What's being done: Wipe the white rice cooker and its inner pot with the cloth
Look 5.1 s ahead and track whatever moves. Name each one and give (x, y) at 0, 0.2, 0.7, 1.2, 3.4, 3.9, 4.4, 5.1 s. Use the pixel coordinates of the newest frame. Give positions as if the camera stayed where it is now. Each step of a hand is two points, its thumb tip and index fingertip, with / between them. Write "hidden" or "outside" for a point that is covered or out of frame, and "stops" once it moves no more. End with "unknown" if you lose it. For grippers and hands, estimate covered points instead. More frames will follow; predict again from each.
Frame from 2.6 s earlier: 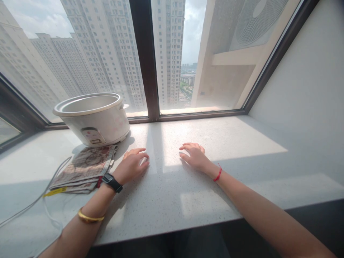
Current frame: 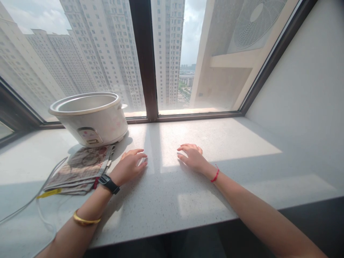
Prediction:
white rice cooker: (92, 124) (92, 124) (92, 124) (92, 124) (99, 123) (152, 122) (163, 122) (166, 121)
metal inner pot: (85, 105) (85, 105) (85, 105) (85, 105) (95, 103) (151, 101) (163, 103) (166, 103)
right hand: (179, 155)/(178, 152) (179, 155)/(178, 152) (179, 156)/(177, 153) (178, 156)/(177, 153) (116, 96)/(137, 98) (175, 96)/(185, 95) (190, 98)/(194, 95) (194, 99)/(199, 98)

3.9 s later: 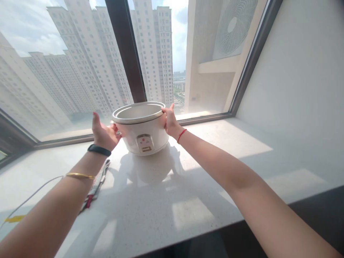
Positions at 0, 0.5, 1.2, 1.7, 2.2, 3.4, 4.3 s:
white rice cooker: (143, 133) (154, 132) (158, 131) stops
metal inner pot: (140, 115) (152, 115) (156, 114) stops
patterned cloth: (97, 186) (97, 186) (97, 186) (97, 186) (84, 186) (186, 162) (185, 162)
left hand: (92, 115)/(104, 117) (112, 114)/(115, 117) (119, 114)/(121, 116) (121, 119)/(124, 120) (87, 176)/(81, 170) (136, 115)/(131, 118) (142, 114)/(135, 113)
right hand: (163, 107)/(174, 105) (178, 107)/(183, 104) (182, 107)/(188, 106) (183, 109)/(189, 103) (173, 160)/(169, 154) (184, 163)/(186, 161) (184, 164)/(184, 160)

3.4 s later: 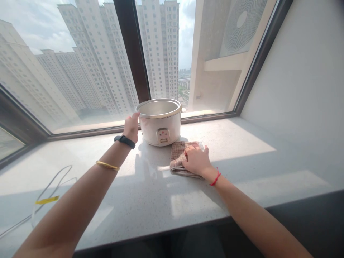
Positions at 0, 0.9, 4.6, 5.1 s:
patterned cloth: (185, 158) (185, 158) (155, 186) (139, 222)
right hand: (184, 159)/(186, 157) (184, 159)/(184, 156) (152, 183)/(153, 174) (144, 203)/(144, 195)

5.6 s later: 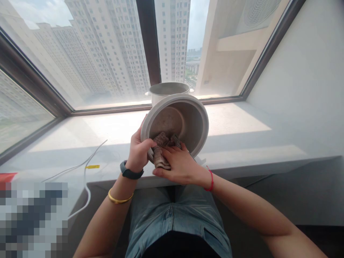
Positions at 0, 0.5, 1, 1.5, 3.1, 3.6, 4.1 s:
metal inner pot: (175, 129) (165, 134) (172, 133) hidden hidden hidden (169, 130)
patterned cloth: (164, 148) (167, 152) (169, 149) (167, 146) (165, 139) (179, 128) (184, 137)
left hand: (154, 142)/(152, 130) (145, 137)/(146, 123) (152, 130)/(156, 116) unknown
right hand: (153, 172)/(157, 152) (175, 169)/(165, 156) (174, 166)/(168, 155) (167, 163)/(165, 155) (164, 156)/(152, 146) (179, 136)/(170, 118) (181, 139)/(176, 115)

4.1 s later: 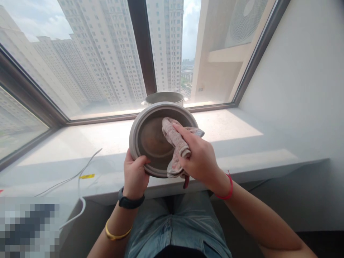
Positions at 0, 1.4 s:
metal inner pot: (164, 140) (166, 128)
patterned cloth: (178, 147) (195, 154)
right hand: (176, 150)/(170, 126) (194, 141)/(195, 142)

